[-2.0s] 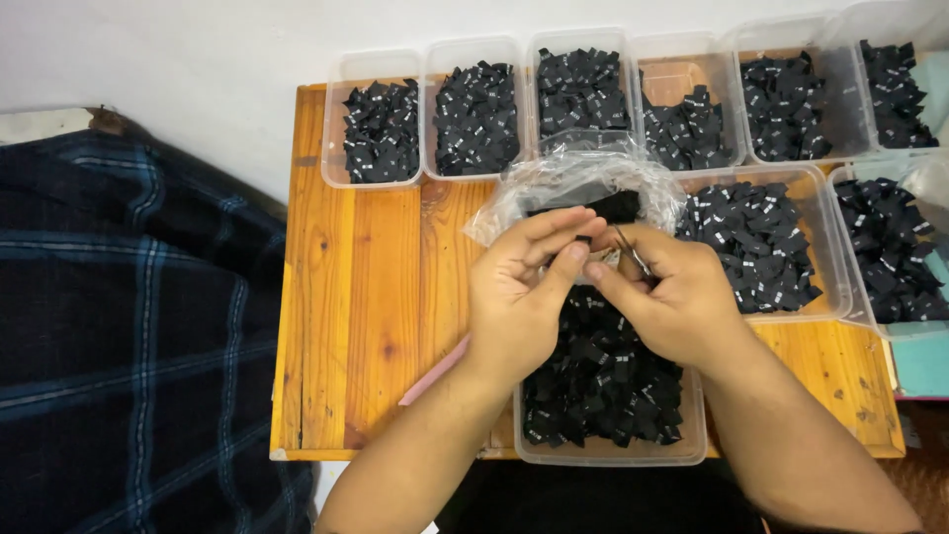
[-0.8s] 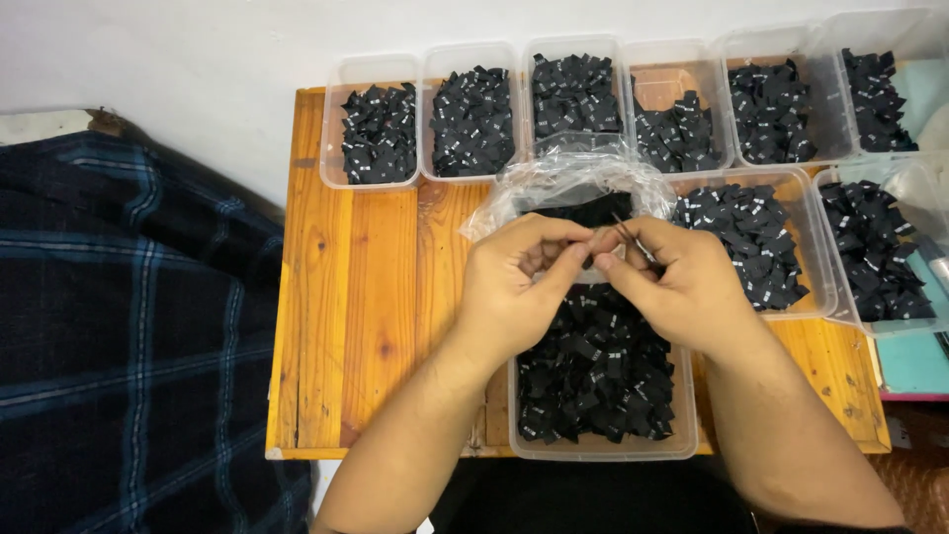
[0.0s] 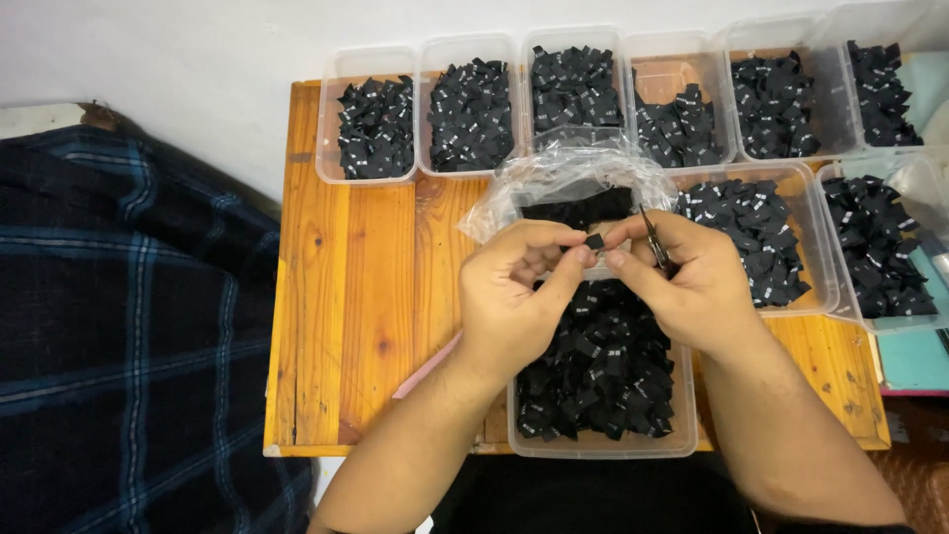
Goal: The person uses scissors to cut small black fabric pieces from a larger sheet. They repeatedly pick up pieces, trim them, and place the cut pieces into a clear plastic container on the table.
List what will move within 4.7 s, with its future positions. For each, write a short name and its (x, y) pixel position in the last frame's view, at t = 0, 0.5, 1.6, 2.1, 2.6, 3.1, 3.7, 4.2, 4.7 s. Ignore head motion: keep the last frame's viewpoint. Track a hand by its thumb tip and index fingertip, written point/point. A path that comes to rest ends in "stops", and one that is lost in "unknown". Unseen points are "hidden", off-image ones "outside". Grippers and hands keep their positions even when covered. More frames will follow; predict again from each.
black thread snips: (655, 242) (660, 240) (663, 241) (606, 246) (593, 257) (594, 257) (596, 258) (595, 257) (592, 248)
small black fabric label: (595, 242) (601, 245) (596, 244) (565, 238) (561, 244) (563, 244) (566, 246) (567, 247) (570, 240)
left hand: (581, 249)/(583, 236) (596, 253)/(590, 237) (587, 249)/(591, 241) (557, 239)/(570, 247) (557, 246)/(572, 254) (558, 245)/(571, 251) (564, 250)/(574, 253) (566, 251)/(576, 254) (565, 245)/(574, 246)
right hand: (611, 251)/(603, 242) (611, 248)/(608, 237) (611, 246)/(609, 239) (610, 255)/(585, 242) (596, 266)/(587, 264) (596, 262)/(587, 262) (598, 263)/(591, 263) (596, 259)/(591, 263) (601, 251)/(591, 264)

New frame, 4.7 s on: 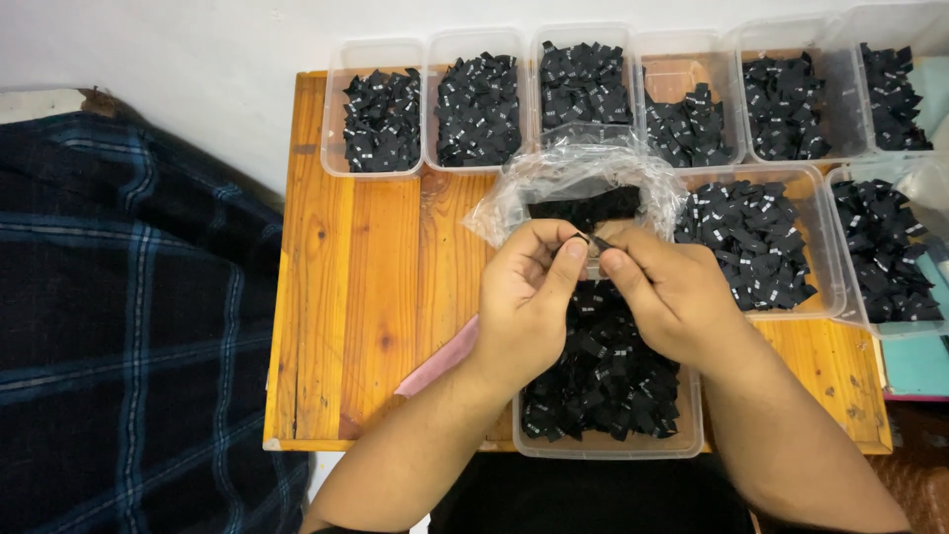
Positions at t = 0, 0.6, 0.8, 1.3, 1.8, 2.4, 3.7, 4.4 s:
black thread snips: (602, 245) (621, 225) (621, 233) (656, 237) (665, 239) (739, 136) (654, 322) (637, 327)
small black fabric label: (581, 236) (559, 218) (564, 218) (581, 225) (606, 247) hidden hidden hidden
left hand: (576, 241)/(585, 243) (553, 224)/(558, 206) (556, 226)/(563, 204) (562, 236)/(562, 193) (589, 252)/(596, 210) (538, 219)/(548, 203) (548, 239)/(573, 225) (551, 241)/(575, 227)
right hand: (611, 249)/(600, 261) (611, 248)/(620, 229) (605, 242)/(602, 220) (623, 237)/(632, 228) (629, 242)/(626, 235) (690, 132)/(688, 143) (637, 336)/(622, 317) (621, 350)/(619, 323)

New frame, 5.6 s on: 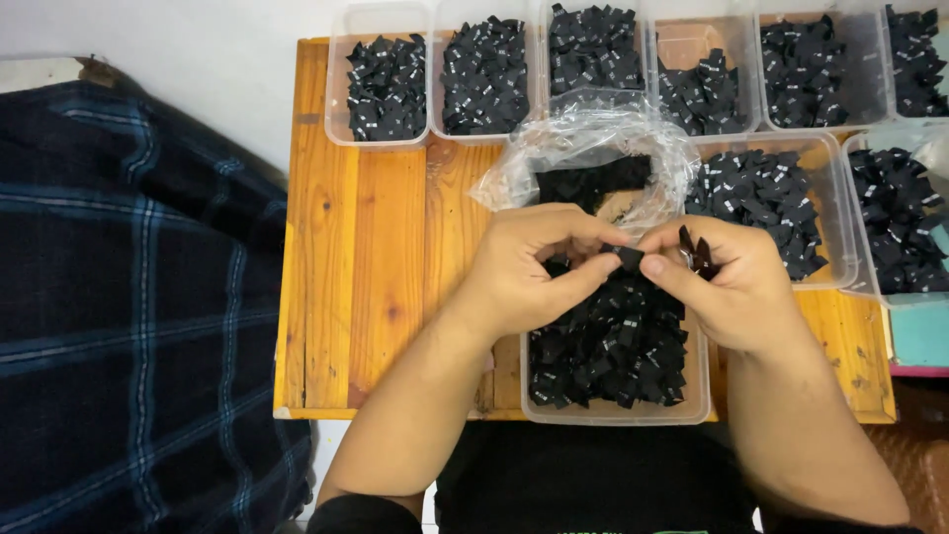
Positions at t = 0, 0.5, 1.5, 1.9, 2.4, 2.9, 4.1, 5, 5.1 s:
black thread snips: (695, 255) (719, 242) (683, 246) (670, 218) (673, 213) (679, 212) (612, 220) stops
small black fabric label: hidden hidden hidden (602, 225) (609, 225) (611, 221) (593, 210) stops
left hand: (619, 257)/(630, 241) (590, 232)/(613, 230) (577, 213)/(576, 177) (590, 215)/(587, 185) (602, 227)/(602, 204) (606, 222)/(609, 213) (590, 210)/(591, 208) stops
right hand: (647, 260)/(644, 259) (664, 241)/(659, 233) (641, 268)/(624, 245) (624, 228)/(618, 218) (623, 228)/(626, 230) (626, 221)/(628, 223) (617, 233)/(605, 240) (609, 224)/(606, 237) (610, 224)/(606, 237)

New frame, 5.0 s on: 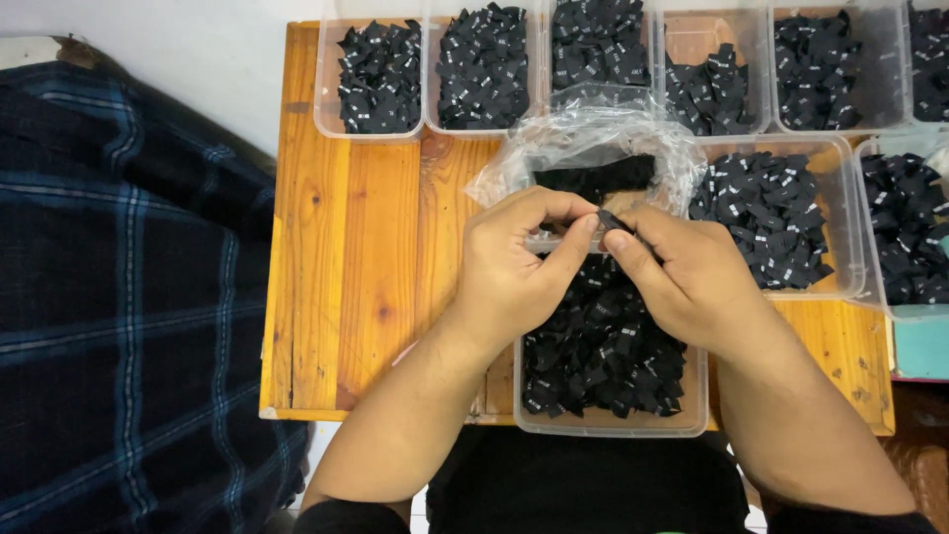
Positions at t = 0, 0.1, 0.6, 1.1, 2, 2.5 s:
black thread snips: (614, 224) (614, 223) (613, 220) (612, 221) (671, 202) (686, 206)
small black fabric label: (598, 214) (598, 213) (598, 208) (595, 209) (592, 200) (618, 216)
left hand: (594, 211)/(597, 213) (594, 211)/(597, 214) (598, 212)/(598, 209) (594, 214)/(595, 209) (577, 213)/(592, 185) (593, 226)/(613, 199)
right hand: (614, 228)/(609, 242) (615, 228)/(610, 241) (615, 225)/(610, 240) (617, 226)/(610, 244) (638, 202)/(629, 197) (641, 209)/(638, 204)

